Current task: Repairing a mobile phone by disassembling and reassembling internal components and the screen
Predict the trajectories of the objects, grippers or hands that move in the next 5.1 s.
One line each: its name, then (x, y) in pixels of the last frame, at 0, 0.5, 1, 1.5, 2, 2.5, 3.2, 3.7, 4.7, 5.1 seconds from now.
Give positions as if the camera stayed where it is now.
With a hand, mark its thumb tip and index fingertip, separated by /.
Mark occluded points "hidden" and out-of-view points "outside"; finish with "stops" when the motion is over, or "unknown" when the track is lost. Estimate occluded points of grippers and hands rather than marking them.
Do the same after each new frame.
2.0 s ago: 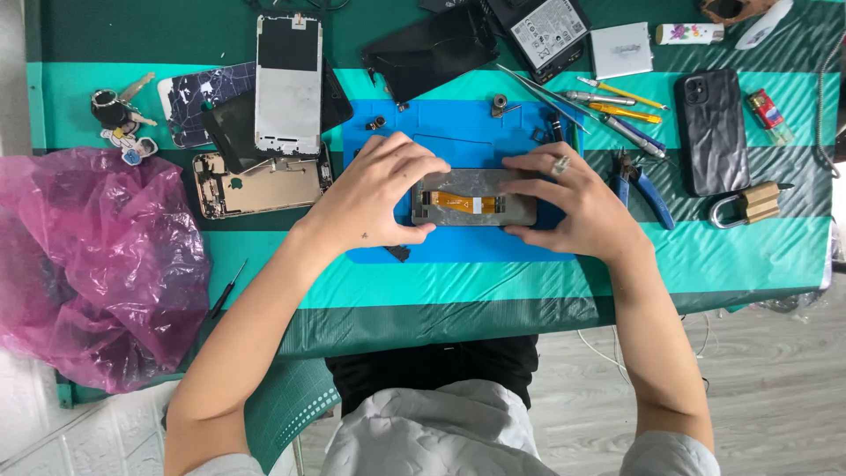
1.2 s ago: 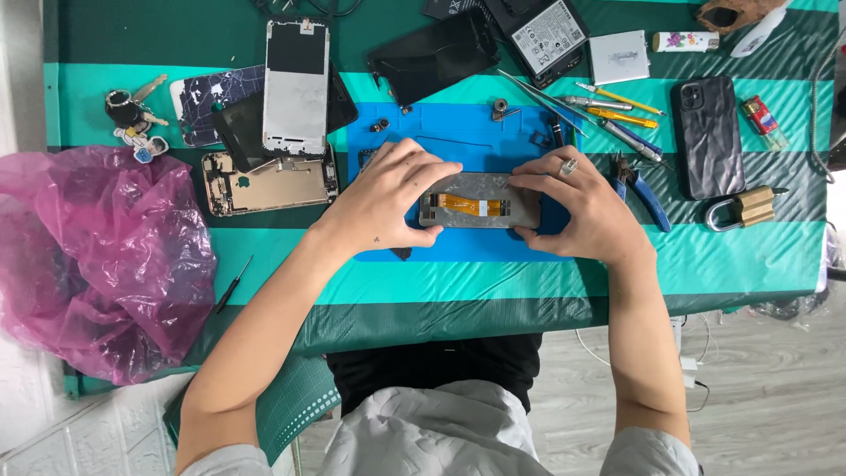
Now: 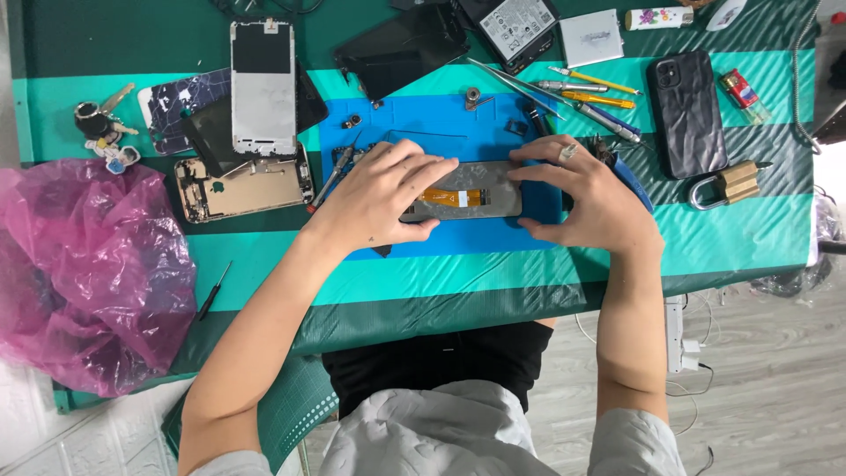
small white glue bottle: (728, 12) (728, 12) (728, 12) (728, 12) (728, 12) (728, 12) (762, 108) (570, 286) (475, 243) (483, 241)
left hand: (437, 222)/(455, 167) (439, 221)/(455, 166) (443, 221)/(456, 166) (442, 221)/(451, 169) (439, 218)/(442, 180) (441, 226)/(440, 178) (443, 224)/(435, 186) (443, 215)/(429, 190) stops
right hand: (522, 215)/(507, 178) (520, 213)/(512, 176) (521, 212)/(513, 182) (522, 211)/(518, 182) (526, 202)/(531, 170) (727, 22)/(789, 3) (751, 107)/(757, 151) (575, 283)/(582, 290) (507, 247)/(488, 239) (518, 241)/(497, 236)

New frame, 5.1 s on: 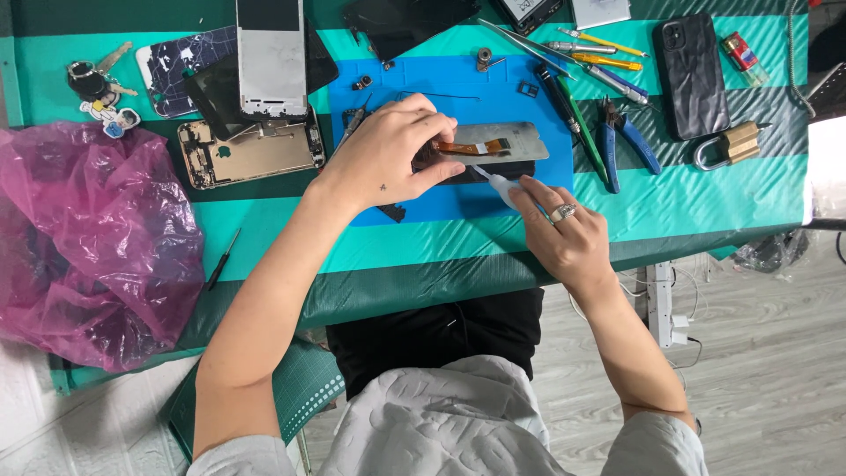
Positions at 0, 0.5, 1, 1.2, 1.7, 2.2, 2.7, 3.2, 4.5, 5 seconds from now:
small white glue bottle: (506, 190) (527, 187) (550, 185) (524, 192) (489, 190) (533, 184) (575, 197) (789, 27) outside outside
right hand: (535, 197)/(513, 193) (557, 192)/(531, 187) (572, 188)/(553, 185) (545, 203)/(530, 199) (519, 203)/(493, 191) (555, 193)/(537, 187) (584, 198)/(585, 200) (764, 44)/(775, 61) (623, 95)/(628, 92) (526, 174)/(525, 147)

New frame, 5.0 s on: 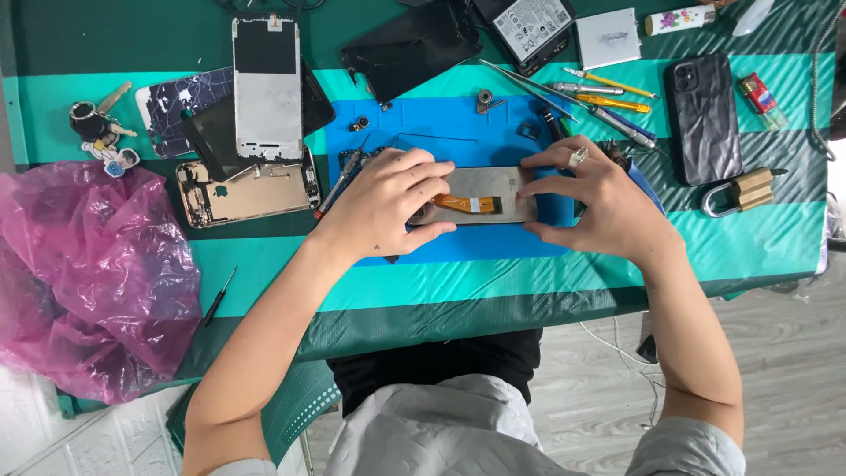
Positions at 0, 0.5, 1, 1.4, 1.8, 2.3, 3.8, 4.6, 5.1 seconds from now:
left hand: (455, 223)/(443, 196) (452, 226)/(446, 193) (448, 224)/(447, 189) (443, 225)/(449, 186) (434, 227)/(445, 178) (433, 231)/(442, 177) (435, 220)/(420, 203) (437, 227)/(414, 204) (437, 230)/(416, 206)
right hand: (524, 221)/(524, 195) (520, 222)/(517, 197) (521, 221)/(516, 198) (523, 219)/(516, 201) (521, 217)/(518, 201) (519, 216)/(516, 200) (515, 220)/(454, 207) (527, 248)/(469, 196) (539, 251)/(503, 195)

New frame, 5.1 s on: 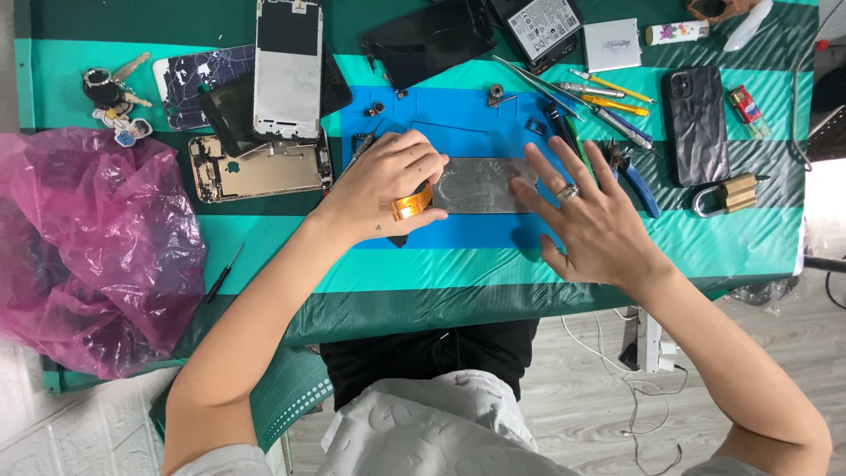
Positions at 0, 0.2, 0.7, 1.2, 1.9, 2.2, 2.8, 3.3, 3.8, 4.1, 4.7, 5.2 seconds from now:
phone screen with orange flex cable: (475, 185) (480, 186) (479, 185) (477, 185) (477, 186) (479, 185) (476, 189) (481, 176) (465, 112) (494, 149) (472, 157) (463, 146)
left hand: (447, 214)/(429, 189) (444, 214)/(429, 182) (433, 215)/(434, 171) (437, 216)/(435, 171) (440, 216)/(453, 143) (441, 214)/(452, 148) (448, 215)/(476, 154) (453, 200)/(472, 151) (453, 172)/(399, 103) (435, 167)/(449, 144) (437, 178)/(443, 156) (427, 169)/(434, 149)
right hand: (543, 240)/(511, 184) (472, 254)/(466, 184) (452, 276)/(463, 197) (505, 268)/(515, 197) (446, 247)/(448, 175) (486, 244)/(494, 177) (512, 214)/(515, 159) (508, 206)/(543, 135) (521, 101)/(528, 75) (531, 113)/(545, 79) (493, 153)/(500, 146) (482, 177)/(479, 156)

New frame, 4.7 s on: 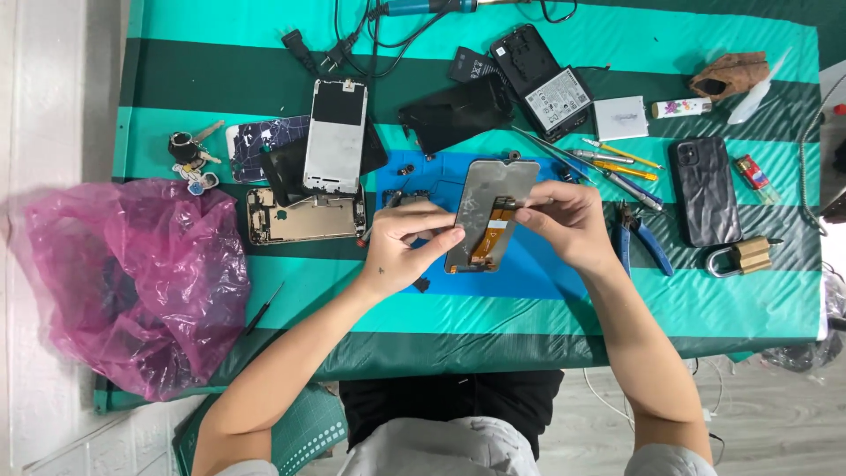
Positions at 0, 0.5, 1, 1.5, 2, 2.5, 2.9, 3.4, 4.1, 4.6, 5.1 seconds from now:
phone screen with orange flex cable: (490, 216) (482, 206) (497, 184) (492, 184) (492, 182) (493, 177) (500, 158) (498, 160) (496, 162) (487, 173) (485, 187)
left hand: (458, 233)/(464, 215) (450, 225)/(457, 208) (455, 233)/(462, 200) (459, 240)/(463, 196) (459, 244)/(462, 193) (458, 241)/(459, 193) (445, 212)/(448, 183) (448, 218)/(462, 208) (449, 219)/(455, 189) (481, 240)/(444, 188) (468, 235)/(443, 198)
right hand: (510, 212)/(515, 206) (499, 233)/(497, 215) (512, 211)/(513, 194) (509, 206)/(504, 187) (512, 205)/(507, 186) (504, 233)/(507, 182) (494, 216)/(507, 165) (497, 215)/(507, 164) (500, 218)/(511, 170) (473, 230)/(483, 189) (475, 232)/(484, 213)

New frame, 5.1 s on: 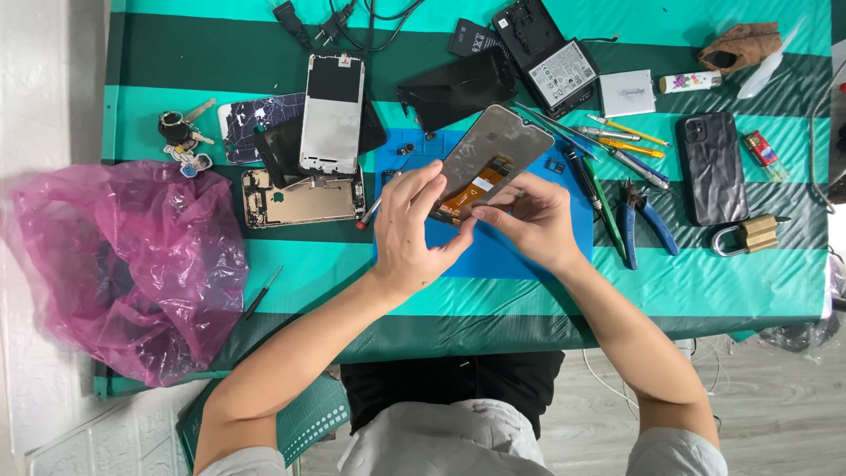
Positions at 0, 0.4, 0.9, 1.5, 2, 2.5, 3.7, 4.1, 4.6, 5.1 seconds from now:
phone screen with orange flex cable: (488, 165) (490, 167) (488, 166) (511, 204) (518, 215) (494, 220) (484, 184) (617, 100) (593, 110) (567, 156)
silver and black phone midframe: (332, 114) (332, 114) (332, 114) (332, 114) (332, 114) (332, 114) (332, 114) (332, 114) (337, 117) (367, 110)
left hand: (470, 216)/(445, 177) (467, 213)/(453, 180) (471, 218)/(448, 175) (496, 266)/(482, 192) (499, 271)/(493, 193) (473, 216)/(485, 207) (430, 167)/(441, 146) (356, 130)/(346, 112) (359, 142)/(301, 85) (324, 132)/(368, 96)
right hand: (478, 213)/(487, 193) (468, 215)/(482, 202) (471, 209)/(476, 189) (550, 224)/(527, 133) (538, 234)/(513, 163) (497, 207)/(515, 200) (500, 190)/(509, 187) (629, 111)/(627, 108) (602, 120)/(599, 109) (574, 158)/(568, 158)

